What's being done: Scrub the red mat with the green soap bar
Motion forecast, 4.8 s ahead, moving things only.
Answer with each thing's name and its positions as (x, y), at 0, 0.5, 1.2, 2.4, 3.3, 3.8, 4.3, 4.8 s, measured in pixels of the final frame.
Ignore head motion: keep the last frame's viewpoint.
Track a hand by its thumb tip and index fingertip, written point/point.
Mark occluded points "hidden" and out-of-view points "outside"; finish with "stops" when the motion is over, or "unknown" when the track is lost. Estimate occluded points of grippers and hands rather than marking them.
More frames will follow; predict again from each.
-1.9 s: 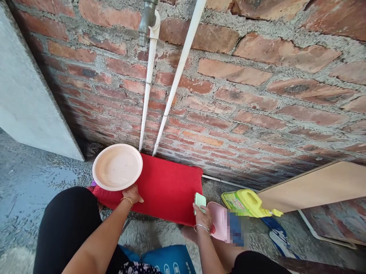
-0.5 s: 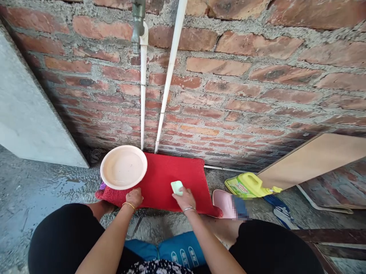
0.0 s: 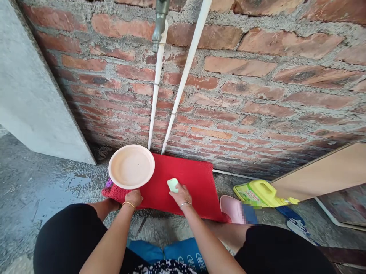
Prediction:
light green soap bar: (174, 186) (149, 196) (167, 201) (165, 204) (196, 198) (218, 207) (220, 206) (224, 206)
right hand: (171, 192)/(174, 188) (150, 206)/(152, 197) (169, 212)/(170, 203) (168, 216)/(165, 204) (194, 205)/(198, 198) (211, 209)/(217, 207) (214, 209)/(219, 207) (217, 207)/(221, 206)

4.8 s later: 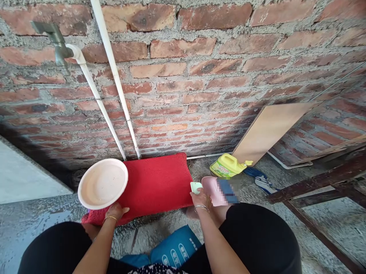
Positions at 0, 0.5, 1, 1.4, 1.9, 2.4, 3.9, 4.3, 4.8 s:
light green soap bar: (197, 189) (192, 185) (185, 184) (166, 188) (152, 188) (179, 180) (178, 180) (132, 186) (174, 176)
right hand: (191, 192)/(195, 189) (188, 189)/(192, 187) (181, 187)/(185, 185) (166, 195)/(167, 190) (152, 196)/(153, 189) (173, 182)/(178, 182) (172, 180)/(177, 181) (132, 194)/(132, 189) (169, 177)/(173, 177)

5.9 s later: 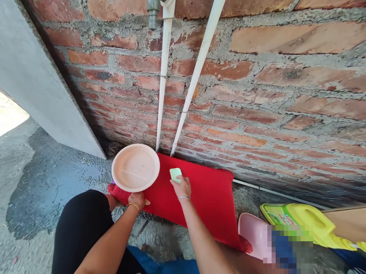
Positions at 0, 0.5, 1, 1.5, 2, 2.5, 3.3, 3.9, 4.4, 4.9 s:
light green soap bar: (176, 176) (213, 189) (172, 172) (198, 178) (206, 194) (184, 195) (175, 222) (163, 187) (183, 188) (212, 206)
left hand: (148, 204)/(141, 195) (147, 204)/(141, 195) (147, 204)/(141, 196) (148, 204)/(142, 195) (147, 204)/(140, 193) (147, 203)/(141, 192) (174, 231)/(177, 206) (166, 193)/(157, 183) (187, 195)/(180, 185) (209, 210)/(207, 198)
right hand: (172, 180)/(176, 178) (205, 187)/(210, 190) (168, 176)/(171, 173) (192, 181)/(197, 178) (200, 195)/(205, 194) (181, 202)/(185, 197) (179, 230)/(177, 225) (233, 230)/(224, 220) (248, 257)/(235, 241) (241, 254)/(228, 242)

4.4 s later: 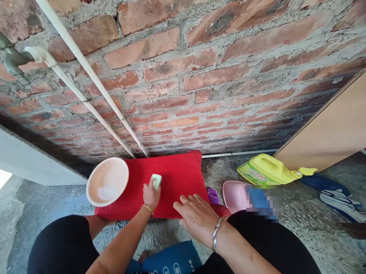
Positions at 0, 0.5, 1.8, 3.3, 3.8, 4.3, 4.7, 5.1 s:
light green soap bar: (155, 183) (182, 189) (175, 165) (158, 168) (147, 175) (143, 182) (141, 188) (168, 202)
left hand: (158, 188)/(153, 181) (180, 193)/(178, 184) (171, 169)/(166, 165) (162, 173)/(156, 170) (152, 177)/(147, 174) unknown
right hand: (182, 219)/(176, 210) (181, 219)/(175, 214) (180, 222)/(175, 218) (180, 229)/(174, 220) (180, 232)/(173, 222) (178, 229)/(173, 220) (181, 232)/(173, 221) (180, 228)/(172, 218)

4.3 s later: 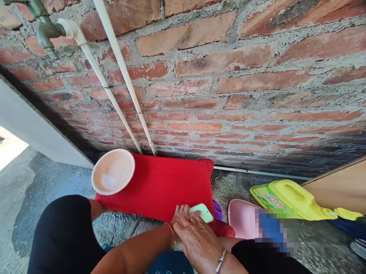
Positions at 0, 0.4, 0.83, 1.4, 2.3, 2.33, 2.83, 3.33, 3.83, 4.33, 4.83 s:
light green soap bar: (147, 179) (144, 185) (169, 206) (166, 220) (139, 188) (137, 188) (166, 191) (200, 217) (180, 177) (164, 160) (219, 202)
right hand: (179, 240)/(175, 228) (183, 244)/(175, 230) (182, 240)/(174, 227) (182, 236)/(174, 223) (185, 241)/(177, 227) (184, 241)/(177, 227) (178, 252)/(173, 240) (175, 254)/(171, 242) (174, 257)/(171, 241) (167, 250)/(167, 252) (168, 248)/(169, 249)

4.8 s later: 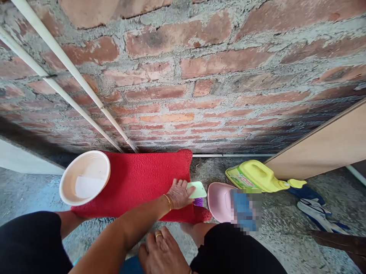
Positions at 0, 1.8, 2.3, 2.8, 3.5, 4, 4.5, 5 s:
light green soap bar: (196, 190) (123, 176) hidden hidden (162, 200) (172, 195) (162, 178) (132, 183)
left hand: (188, 193)/(186, 181) (129, 181)/(122, 178) unknown
right hand: (142, 252)/(144, 252) (143, 271)/(142, 256) unknown

